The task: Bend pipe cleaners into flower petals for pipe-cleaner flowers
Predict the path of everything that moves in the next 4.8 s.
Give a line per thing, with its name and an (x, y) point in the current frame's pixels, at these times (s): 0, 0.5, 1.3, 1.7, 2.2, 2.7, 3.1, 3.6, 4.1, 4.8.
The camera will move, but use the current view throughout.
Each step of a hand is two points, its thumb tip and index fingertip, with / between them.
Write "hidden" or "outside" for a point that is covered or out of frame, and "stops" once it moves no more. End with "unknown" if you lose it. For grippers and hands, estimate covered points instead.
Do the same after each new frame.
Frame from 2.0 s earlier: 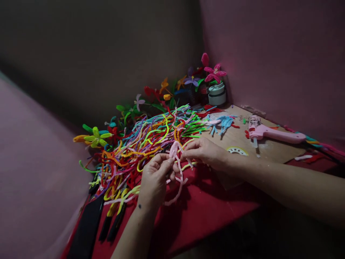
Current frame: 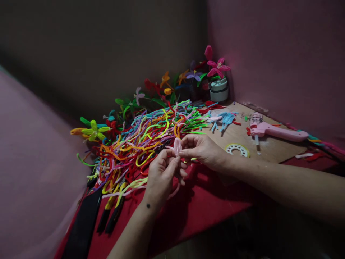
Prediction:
pink pipe-cleaner petal: (178, 147) (181, 150) (182, 152) (181, 148) (181, 147) (177, 148) (177, 152) (175, 155) (177, 157) (177, 158)
left hand: (184, 157)/(180, 157) (186, 158)/(183, 158) (185, 160)/(181, 162) (182, 157)/(180, 156) (180, 156)/(178, 155) (180, 156)/(178, 158) (178, 161)/(178, 162) (180, 158)/(179, 155) (180, 159)/(181, 160) (179, 159)/(180, 164)
right hand: (178, 153)/(180, 152) (180, 149)/(182, 152) (180, 141)/(183, 151) (178, 148)/(183, 155) (181, 155)/(183, 157) (179, 157)/(184, 160) (178, 157)/(183, 164) (180, 164)/(184, 170) (180, 169)/(186, 171) (179, 167)/(185, 172)

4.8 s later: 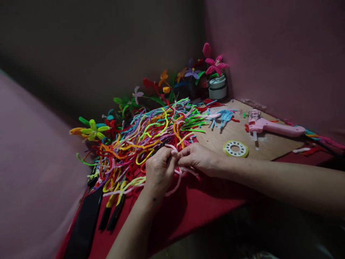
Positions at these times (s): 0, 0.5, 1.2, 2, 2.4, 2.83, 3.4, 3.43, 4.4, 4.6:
pink pipe-cleaner petal: (176, 155) (177, 156) (176, 157) (178, 156) (180, 140) (184, 135) (185, 133) (185, 133) (177, 150) (177, 153)
left hand: (178, 156)/(179, 161) (177, 151)/(177, 155) (181, 157)/(177, 162) (175, 149)/(177, 153) (180, 151)/(180, 155) (178, 149)/(178, 151) (190, 152)/(189, 159) (190, 153)/(190, 158) (179, 152)/(180, 156) (181, 157)/(182, 153)
right hand: (179, 164)/(184, 169) (176, 163)/(184, 169) (175, 167)/(180, 173) (177, 163)/(188, 168) (177, 146)/(186, 153) (179, 141)/(185, 148) (180, 140)/(185, 145) (180, 141)/(185, 146) (178, 159)/(183, 165) (179, 166)/(184, 169)

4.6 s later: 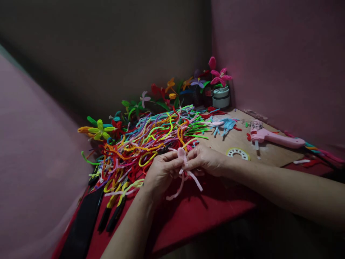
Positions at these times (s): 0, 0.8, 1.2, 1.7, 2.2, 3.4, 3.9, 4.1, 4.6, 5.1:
pink pipe-cleaner petal: (182, 157) (182, 159) (183, 163) (185, 157) (185, 151) (191, 146) (189, 141) (188, 143) (188, 146) (183, 150)
yellow-handled scissors: (150, 155) (150, 155) (150, 155) (150, 155) (150, 155) (154, 162) (167, 165) (169, 164) (170, 168) (154, 172)
left hand: (186, 160)/(187, 157) (185, 160)/(182, 160) (180, 157)/(179, 160) (170, 149)/(175, 155) (174, 152)/(176, 154) (146, 171)/(144, 173) (161, 175)/(163, 179) (169, 175)/(168, 175) (164, 182)/(167, 179) (153, 181)/(147, 182)
right hand: (183, 169)/(188, 172) (184, 172)/(185, 175) (183, 172)/(189, 174) (185, 169)/(192, 172) (185, 163)/(190, 168) (184, 153)/(188, 152) (187, 149)/(189, 147) (188, 154)/(191, 149) (184, 156)/(188, 154) (182, 161)/(185, 161)

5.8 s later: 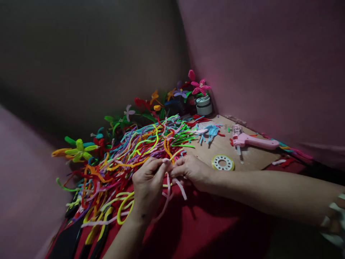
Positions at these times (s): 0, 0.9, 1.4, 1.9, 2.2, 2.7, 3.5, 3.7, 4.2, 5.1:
pink pipe-cleaner petal: (168, 166) (202, 130) stops
long pink pipe cleaner: (169, 191) (169, 191) (169, 191) (172, 183) (178, 171) (178, 156) (175, 146) (168, 146) (163, 161) (157, 157)
left hand: (169, 162)/(172, 166) (188, 124)/(186, 131) (173, 178)/(169, 184) (173, 179)/(173, 185) (174, 181)/(174, 185) (170, 174)/(174, 171) (164, 146)/(168, 146) (134, 151)/(142, 150) (126, 165)/(124, 163) (109, 168)/(104, 168)

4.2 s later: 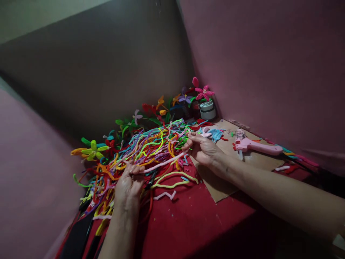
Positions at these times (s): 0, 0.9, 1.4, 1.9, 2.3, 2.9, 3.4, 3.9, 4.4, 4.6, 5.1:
long pink pipe cleaner: (166, 163) (161, 159) (160, 161) (163, 161) (165, 161) (163, 158) (160, 163) (162, 167) (158, 167) (162, 157) (159, 160)
left hand: (133, 165)/(131, 163) (118, 167)/(114, 166) (115, 163)/(115, 162) (157, 160)/(158, 158) (162, 161)/(163, 160) (165, 162)/(169, 160) (169, 163)/(173, 162) (159, 160)/(161, 159) (142, 158)/(143, 156) (161, 162)/(161, 158) (167, 164)/(170, 162)
right hand: (189, 136)/(191, 136) (190, 135)/(193, 129) (189, 134)/(190, 131) (190, 132)/(191, 128) (174, 153)/(172, 153) (170, 171)/(168, 168) (171, 176)/(175, 182) (171, 180)/(175, 184) (171, 182)/(175, 186) (171, 171)/(174, 175) (170, 176)/(171, 178)

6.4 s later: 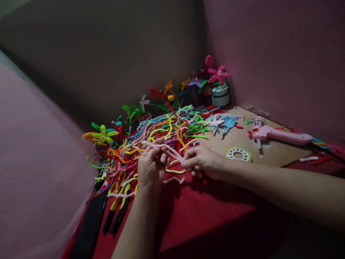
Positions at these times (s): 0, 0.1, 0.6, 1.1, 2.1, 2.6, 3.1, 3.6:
long pink pipe cleaner: (168, 149) (168, 148) (168, 153) (167, 159) (169, 146) (171, 146) (181, 132) (182, 138)
left hand: (162, 147)/(162, 140) (163, 147)/(164, 141) (163, 143)/(164, 145) (160, 143)/(162, 144) (180, 150)/(181, 151) (180, 149)/(179, 151) (193, 155)/(191, 159) (195, 162)/(194, 168)
right hand: (180, 166)/(185, 166) (181, 165)/(185, 165) (179, 166)/(183, 168) (182, 177)/(185, 178) (183, 159)/(184, 163) (184, 160)/(185, 161) (185, 148)/(187, 147) (185, 152)/(189, 155)

